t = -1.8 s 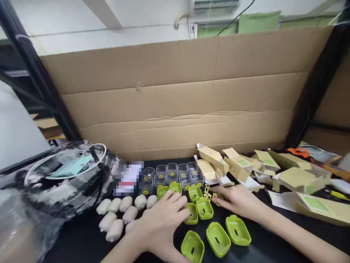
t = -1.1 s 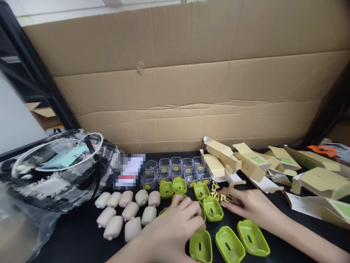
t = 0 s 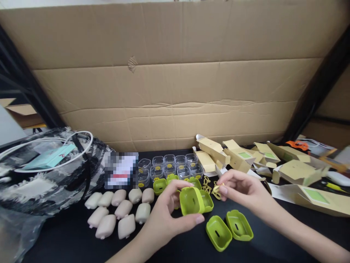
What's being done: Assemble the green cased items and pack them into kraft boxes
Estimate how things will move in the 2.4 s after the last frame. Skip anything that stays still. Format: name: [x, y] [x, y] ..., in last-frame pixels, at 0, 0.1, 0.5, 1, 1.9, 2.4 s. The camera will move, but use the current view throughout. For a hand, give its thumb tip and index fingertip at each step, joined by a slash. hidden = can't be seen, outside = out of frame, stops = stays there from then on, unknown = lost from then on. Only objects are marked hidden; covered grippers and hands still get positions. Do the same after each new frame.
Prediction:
green plastic lid: [191, 201] [189, 199] [203, 201] [206, 205] [205, 204] [202, 201]
small yellow pull ring: [217, 191] [215, 195] [210, 203] hidden hidden hidden
left hand: [202, 219]/[193, 190] [203, 218]/[194, 188] [206, 214]/[203, 186] [209, 220]/[206, 195] [211, 221]/[206, 199] [208, 214]/[203, 194]
right hand: [219, 187]/[218, 187] [215, 195]/[214, 191] [211, 209]/[220, 214] [207, 212]/[225, 223] [210, 208]/[209, 214] [208, 214]/[203, 214]

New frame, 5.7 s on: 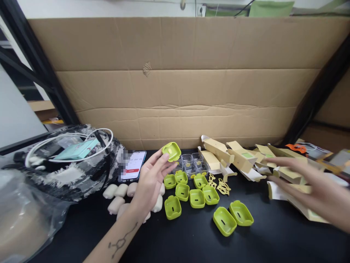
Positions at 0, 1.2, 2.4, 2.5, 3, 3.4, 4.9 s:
green plastic lid: [172, 152] [192, 175] [205, 202] [205, 202] [209, 215] [211, 206] [229, 177]
white rounded plastic piece: [157, 203] [211, 181] [214, 205] [213, 205] [217, 220] [209, 209] [219, 179]
small yellow pull ring: [172, 151] [191, 175] hidden hidden hidden hidden [237, 178]
left hand: [169, 154]/[169, 146] [186, 170]/[193, 170] [207, 195]/[215, 192] [206, 196]/[217, 196] [206, 202]/[212, 212] [210, 208]/[216, 204] [190, 176]/[186, 168]
right hand: [271, 176]/[266, 166] [211, 193]/[209, 172] [211, 223]/[209, 198] [210, 222]/[207, 199] [214, 223]/[209, 218] [213, 237]/[205, 195] [225, 193]/[225, 171]

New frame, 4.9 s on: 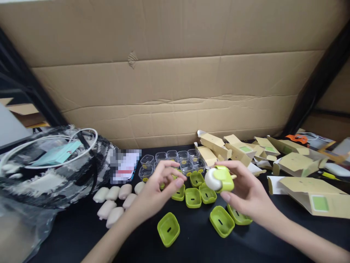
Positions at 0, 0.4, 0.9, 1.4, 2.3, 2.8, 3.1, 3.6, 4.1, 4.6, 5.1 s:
green plastic lid: [223, 178] [151, 163] [147, 170] stops
green plastic lid: [168, 229] [168, 229] [168, 229] [168, 229] [169, 222] [197, 185] [209, 182] [210, 189] [211, 191] [209, 190] [215, 193]
small yellow pull ring: [233, 177] [152, 157] [145, 167] hidden hidden hidden hidden hidden hidden hidden hidden
small yellow pull ring: hidden hidden hidden hidden [215, 183] [219, 174] [215, 186] [214, 190] hidden hidden hidden
left hand: [181, 177]/[178, 168] [145, 178]/[142, 166] unknown
right hand: [220, 194]/[219, 170] [148, 171]/[149, 157] [144, 173]/[144, 167] [151, 167]/[149, 159] [219, 186]/[215, 186] [221, 175]/[220, 173] [219, 191]/[224, 191] [217, 193]/[220, 197] [217, 196]/[215, 200] [219, 201]/[211, 201] [216, 195]/[213, 187]

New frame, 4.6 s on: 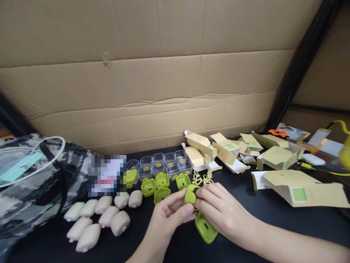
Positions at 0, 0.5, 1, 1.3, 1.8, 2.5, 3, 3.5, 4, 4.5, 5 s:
green plastic lid: [191, 195] [196, 198] [199, 208] [185, 201] [196, 238] [193, 215] [181, 210] [181, 214] [181, 218] [184, 220] [187, 213]
pale pink rounded plastic piece: [135, 199] [135, 199] [135, 199] [135, 199] [135, 199] [181, 152] [190, 207] [190, 213] [190, 216] [195, 220] [189, 212]
small yellow pull ring: hidden hidden hidden [185, 200] [188, 204] [193, 212] hidden hidden hidden hidden hidden
left hand: [195, 206]/[192, 189] [198, 209]/[195, 189] [200, 219]/[200, 198] [192, 202]/[189, 190] [206, 249]/[194, 228] [180, 207]/[195, 202] [181, 197]/[189, 205] [179, 200]/[187, 205] [183, 206]/[187, 214] [185, 211]/[189, 213] [182, 209]/[191, 207]
right hand: [200, 207]/[193, 207] [199, 199]/[196, 191] [204, 200]/[205, 202] [202, 182]/[195, 179] [154, 186]/[149, 187] [173, 160]/[169, 149] [189, 227]/[178, 205] [189, 226]/[176, 208] [187, 226]/[175, 214] [188, 228]/[182, 223] [186, 233]/[176, 202]

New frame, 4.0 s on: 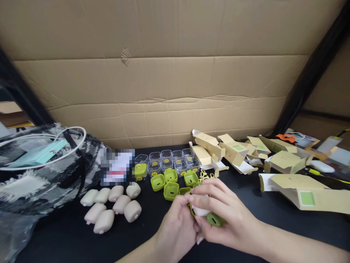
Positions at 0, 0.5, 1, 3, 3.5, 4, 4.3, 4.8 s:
green plastic lid: [194, 207] [196, 211] [200, 204] [152, 168] stops
green plastic lid: [185, 192] [185, 192] [185, 192] [185, 192] [185, 192] [186, 204] [188, 202] [193, 182]
right hand: [200, 215]/[190, 203] [200, 218]/[195, 212] [198, 222]/[190, 193] [149, 172]/[153, 165] [168, 162]/[167, 162] [206, 184]/[204, 180] [206, 178]/[207, 179] [210, 186]/[203, 176]

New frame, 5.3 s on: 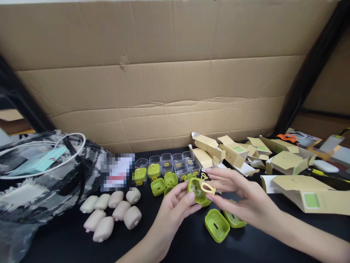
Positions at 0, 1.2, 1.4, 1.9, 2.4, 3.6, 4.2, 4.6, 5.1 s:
green plastic lid: [197, 190] [200, 192] [202, 195] [207, 203] [200, 194] [191, 205] outside [223, 243] [201, 214]
pale pink rounded plastic piece: [132, 217] [132, 217] [132, 217] [132, 217] [132, 217] [132, 217] [131, 218] [170, 169] [209, 208]
small yellow pull ring: [208, 188] [202, 192] [204, 195] [203, 194] [203, 192] hidden hidden [220, 239] hidden
left hand: [196, 192]/[197, 182] [199, 196]/[201, 185] [200, 199]/[200, 184] [209, 210]/[210, 192] [200, 200]/[200, 186] [199, 200]/[198, 202] outside [216, 243]/[231, 237] [197, 198]/[215, 214]
right hand: [212, 199]/[204, 178] [208, 193]/[200, 172] [204, 196]/[202, 186] [207, 198]/[209, 196] [206, 192]/[204, 187] [207, 203]/[197, 190] [117, 246]/[128, 214] [167, 181]/[164, 167] [208, 228]/[201, 200]

